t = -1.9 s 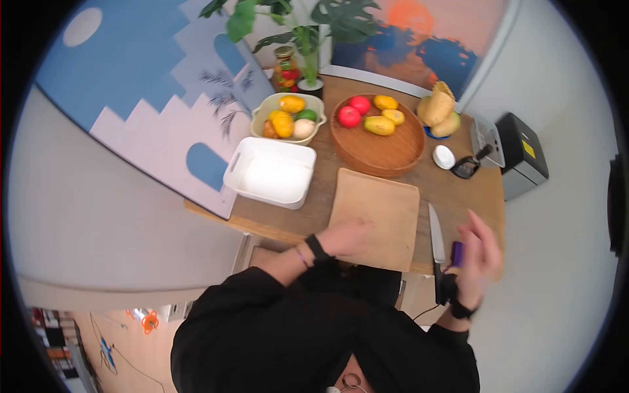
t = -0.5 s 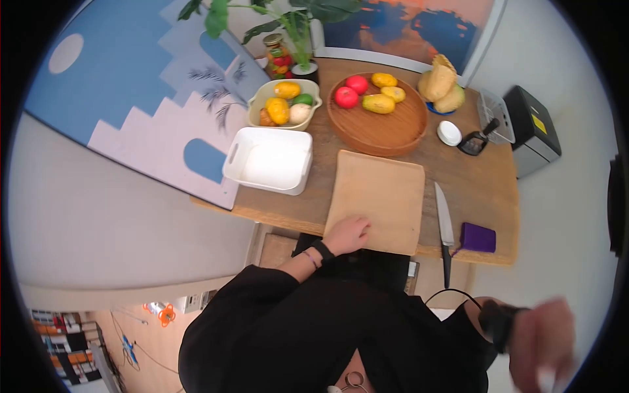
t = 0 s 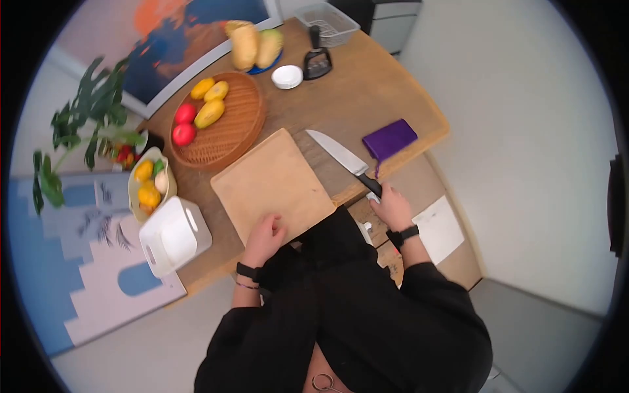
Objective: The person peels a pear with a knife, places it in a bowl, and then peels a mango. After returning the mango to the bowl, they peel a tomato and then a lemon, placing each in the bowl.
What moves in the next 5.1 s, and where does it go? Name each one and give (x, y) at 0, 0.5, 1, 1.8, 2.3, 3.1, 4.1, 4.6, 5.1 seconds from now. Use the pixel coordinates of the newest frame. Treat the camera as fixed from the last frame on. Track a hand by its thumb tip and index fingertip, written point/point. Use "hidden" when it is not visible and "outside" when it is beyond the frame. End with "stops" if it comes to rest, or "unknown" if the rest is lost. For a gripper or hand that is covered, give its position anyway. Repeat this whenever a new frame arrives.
large kitchen knife with black handle: (351, 162) (395, 145) (395, 147) (393, 138) (422, 186) (392, 148) (407, 183) (422, 153) (403, 126)
left hand: (284, 228)/(279, 218) (336, 192)/(337, 181) (382, 157)/(382, 145) (374, 168)/(376, 145) (378, 164)/(378, 146) (374, 155)/(372, 154) (372, 163)/(370, 159) (347, 166)/(348, 153) (240, 177)/(234, 165)
right hand: (375, 198)/(384, 185) (405, 182)/(411, 177) (406, 184)/(412, 179) (401, 173)/(401, 172) (434, 227)/(434, 222) (412, 181)/(413, 178) (417, 225)/(415, 224) (403, 174)/(409, 154) (390, 118)/(392, 111)

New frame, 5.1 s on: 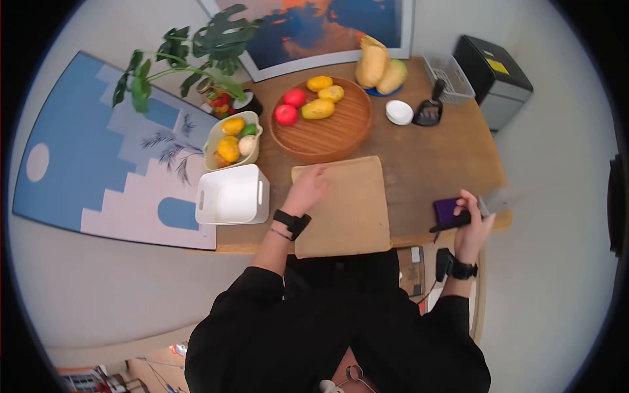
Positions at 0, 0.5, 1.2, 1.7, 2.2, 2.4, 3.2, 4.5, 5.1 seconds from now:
large kitchen knife with black handle: (482, 209) (445, 206) (425, 225) (419, 240) (419, 242) (417, 239) (407, 242) (349, 234) (364, 217)
large speckled yellow-green mango: (317, 109) (317, 109) (317, 109) (326, 110) (332, 118) (321, 141) (335, 208) (314, 214) (313, 214)
left hand: (327, 182)/(325, 168) (344, 219)/(336, 192) (296, 120)/(289, 111) (324, 123)/(313, 102) (331, 124)/(322, 114) (315, 149)/(307, 133) (334, 219)/(326, 193) (318, 230)/(309, 201) (318, 230)/(307, 201)
right hand: (474, 198)/(478, 192) (428, 210)/(433, 205) (418, 255)/(435, 228) (418, 273)/(427, 249) (415, 273)/(423, 248) (416, 272)/(425, 247) (406, 266)/(416, 244) (371, 257)/(365, 229) (379, 247)/(376, 218)

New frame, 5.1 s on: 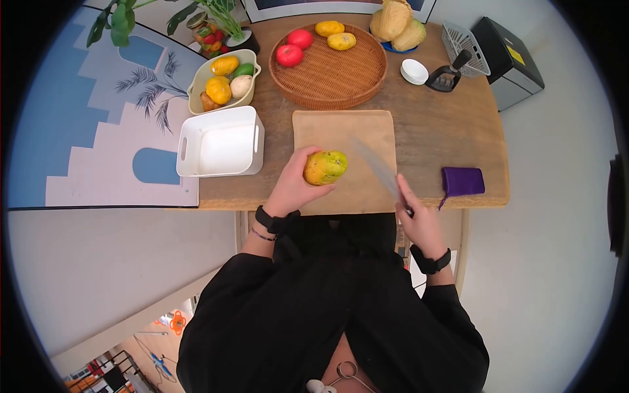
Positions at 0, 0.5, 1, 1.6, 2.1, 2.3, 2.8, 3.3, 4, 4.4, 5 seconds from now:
large kitchen knife with black handle: (383, 175) (363, 180) (378, 144) (370, 141) (373, 135) (377, 132) (348, 169) (332, 179) (367, 170) (395, 156) (367, 162)
large speckled yellow-green mango: (325, 167) (325, 167) (329, 155) (331, 151) (337, 162) (336, 160) (317, 151) (322, 151) (320, 155) (312, 150) (315, 150)
left hand: (332, 186)/(320, 150) (335, 184)/(323, 149) (333, 174)/(321, 142) (333, 166)/(322, 136) (339, 178)/(326, 148) (342, 177)/(326, 145) (300, 139)/(317, 132) (295, 136)/(326, 139) (330, 175)/(318, 135) (321, 166)/(300, 131) (320, 163)/(302, 135)
right hand: (396, 210)/(398, 178) (380, 215)/(378, 182) (390, 172)/(393, 146) (385, 162)/(383, 142) (386, 159)/(386, 141) (388, 163)/(391, 143) (371, 198)/(371, 172) (359, 204)/(355, 178) (393, 199)/(390, 172) (407, 189)/(410, 165) (383, 194)/(384, 171)

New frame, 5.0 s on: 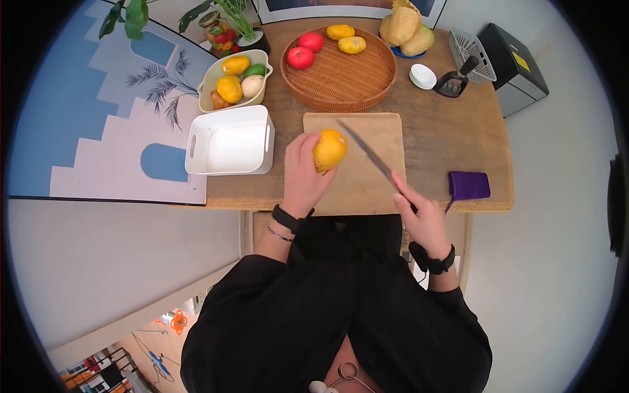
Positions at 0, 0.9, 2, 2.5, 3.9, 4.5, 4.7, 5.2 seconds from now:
large kitchen knife with black handle: (378, 163) (383, 171) (373, 168) (373, 168) (392, 148) (392, 158) (411, 150) (354, 163)
large speckled yellow-green mango: (329, 149) (324, 144) (327, 170) (328, 169) (324, 169) (320, 169) (322, 162) (319, 160)
left hand: (333, 163)/(316, 134) (340, 158)/(313, 130) (334, 171)/(320, 157) (335, 174)/(322, 156) (327, 169)/(320, 157) (327, 171)/(317, 154) (334, 176)/(318, 148) (324, 163)/(314, 141)
right hand: (395, 195)/(395, 173) (395, 194)/(394, 175) (421, 217)/(415, 197) outside (418, 193)/(420, 162) (393, 185)/(404, 149) (395, 193)/(402, 159) (370, 197)/(367, 169)

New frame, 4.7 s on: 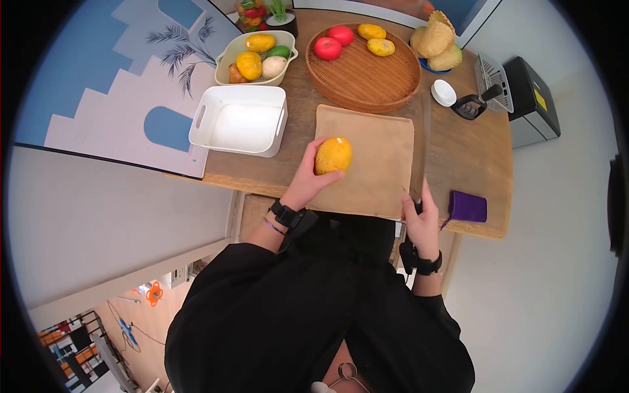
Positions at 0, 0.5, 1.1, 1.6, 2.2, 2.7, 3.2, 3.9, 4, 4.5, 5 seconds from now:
large kitchen knife with black handle: (423, 162) (365, 164) (364, 162) (360, 162) (355, 154) (333, 182) (421, 133) (341, 181) (347, 168) (370, 148) (334, 185)
large speckled yellow-green mango: (333, 157) (332, 154) (335, 161) (337, 160) (339, 156) (349, 154) (353, 173) (357, 161) (355, 169) (343, 166) (342, 158)
left hand: (343, 173)/(332, 142) (339, 158)/(331, 135) (331, 157)/(341, 141) (319, 144)/(352, 149) (320, 133)/(346, 139) (328, 136)/(359, 145) (333, 145)/(363, 155) (336, 147)/(362, 157) (336, 153)/(359, 161) (323, 146)/(355, 154) (317, 142)/(349, 152)
right hand: (401, 202)/(414, 170) (376, 201)/(379, 173) (383, 198)/(383, 174) (372, 201)/(378, 171) (359, 194)/(371, 157) (345, 210)/(348, 176) (423, 157)/(431, 137) (357, 206)/(362, 171) (366, 199)/(372, 163) (378, 185)/(389, 155) (349, 211)/(355, 180)

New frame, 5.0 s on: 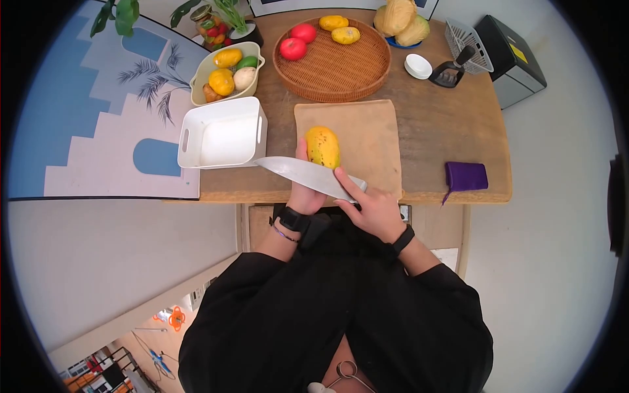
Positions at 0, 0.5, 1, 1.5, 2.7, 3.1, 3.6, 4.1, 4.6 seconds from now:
large kitchen knife with black handle: (320, 180) (323, 173) (349, 140) (315, 180) (317, 176) (329, 135) (318, 179) (327, 135) (326, 165)
large speckled yellow-green mango: (322, 151) (327, 154) (321, 160) (325, 150) (320, 146) (323, 168) (319, 150) (324, 166) (318, 150)
left hand: (294, 141)/(328, 144) (297, 144)/(327, 146) (296, 145)/(329, 148) (302, 138)/(334, 144) (296, 136)/(328, 140) (301, 150)/(334, 155) (297, 136)/(327, 144) (302, 145)/(334, 149) (296, 143)/(325, 145)
right hand: (338, 202)/(336, 170) (346, 199)/(341, 164) (360, 168)/(360, 139) (336, 201)/(330, 169) (340, 197)/(332, 165) (351, 162)/(344, 135) (342, 200)/(335, 169) (351, 164)/(350, 132) (347, 186)/(348, 153)

